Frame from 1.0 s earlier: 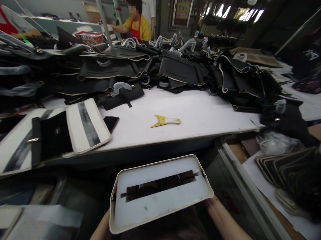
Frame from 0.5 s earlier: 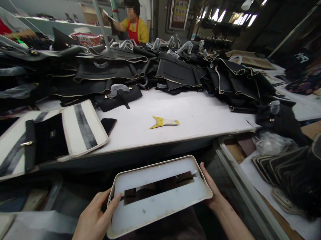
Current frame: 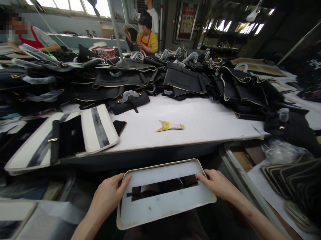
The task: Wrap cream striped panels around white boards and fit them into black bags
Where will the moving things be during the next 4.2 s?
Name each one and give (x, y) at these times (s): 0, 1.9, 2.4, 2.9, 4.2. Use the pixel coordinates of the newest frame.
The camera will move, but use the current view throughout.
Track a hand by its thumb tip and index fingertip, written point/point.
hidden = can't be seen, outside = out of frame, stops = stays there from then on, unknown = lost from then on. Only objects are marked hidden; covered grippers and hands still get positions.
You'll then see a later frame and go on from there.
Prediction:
black bag with cream rim and white board insert: (165, 193) hidden (128, 175) hidden hidden
cream panel with dark stripe: (99, 128) (99, 128) (99, 128) (91, 117) (74, 33)
cream panel with dark stripe: (40, 145) (40, 145) (40, 145) (40, 145) (51, 133)
left hand: (130, 177)/(126, 187) (122, 203)/(117, 203) (85, 149)/(90, 155) (55, 127)/(71, 134) (58, 144)/(53, 147)

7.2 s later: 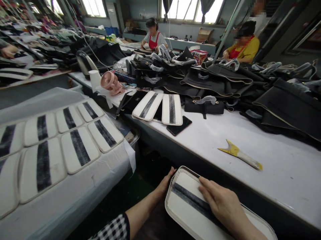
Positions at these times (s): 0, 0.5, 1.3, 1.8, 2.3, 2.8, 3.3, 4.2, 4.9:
black bag with cream rim and white board insert: (213, 217) (210, 210) (225, 222) (231, 225) (237, 233) (235, 234) (234, 235) (233, 234) (230, 229)
cream panel with dark stripe: (216, 212) (212, 207) (226, 218) (232, 220) (235, 227) (235, 226) (235, 228) (235, 226) (236, 224)
left hand: (175, 167)/(183, 174) (173, 166)/(183, 173) (178, 180)/(171, 182) (173, 178)/(170, 185) (177, 182)/(173, 187) (175, 183)/(173, 187) (174, 186)/(172, 192) (180, 183)/(171, 180) (180, 180)/(171, 178)
right hand: (203, 188)/(199, 181) (182, 201)/(180, 182) (182, 197)/(178, 182) (179, 197)/(179, 180) (179, 199)/(181, 183) (178, 200)/(186, 177) (177, 200)/(184, 178) (176, 199)/(185, 177) (181, 198)/(188, 175)

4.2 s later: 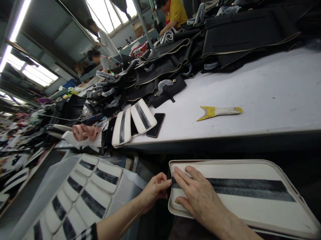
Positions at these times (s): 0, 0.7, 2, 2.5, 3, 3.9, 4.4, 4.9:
black bag with cream rim and white board insert: (240, 197) (236, 194) hidden hidden (220, 190) (216, 192) stops
cream panel with dark stripe: (237, 189) (233, 188) (224, 187) (222, 188) (220, 188) (215, 188) stops
left hand: (172, 182)/(166, 184) (174, 177)/(168, 181) (289, 232)/(292, 207) outside/(316, 220) outside/(312, 219) outside/(301, 220) outside/(297, 219) (304, 238)/(298, 214)

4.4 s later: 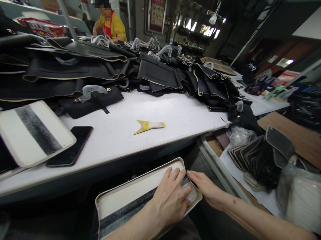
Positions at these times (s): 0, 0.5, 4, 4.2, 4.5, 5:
black bag with cream rim and white board insert: (148, 205) (150, 203) (169, 182) (155, 189) (159, 199) (156, 205)
cream panel with dark stripe: (148, 202) (147, 201) (167, 183) (155, 190) (157, 196) (155, 198)
left hand: (193, 203)/(190, 191) (193, 201)/(190, 187) (164, 184)/(169, 168) (170, 189)/(170, 166) (171, 194)/(170, 172) (141, 181)/(143, 176)

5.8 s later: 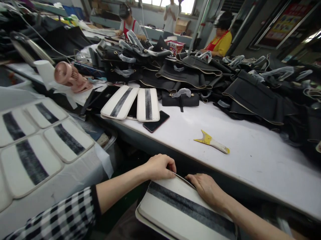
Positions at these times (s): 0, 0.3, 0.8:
black bag with cream rim and white board insert: (186, 215) (184, 210) (178, 205)
cream panel with dark stripe: (190, 209) (187, 206) (180, 203)
left hand: (174, 176)/(176, 175) (172, 177)/(173, 174) (166, 176)/(168, 171)
right hand: (188, 177)/(186, 185) (184, 175)/(182, 184) (173, 172)/(171, 179)

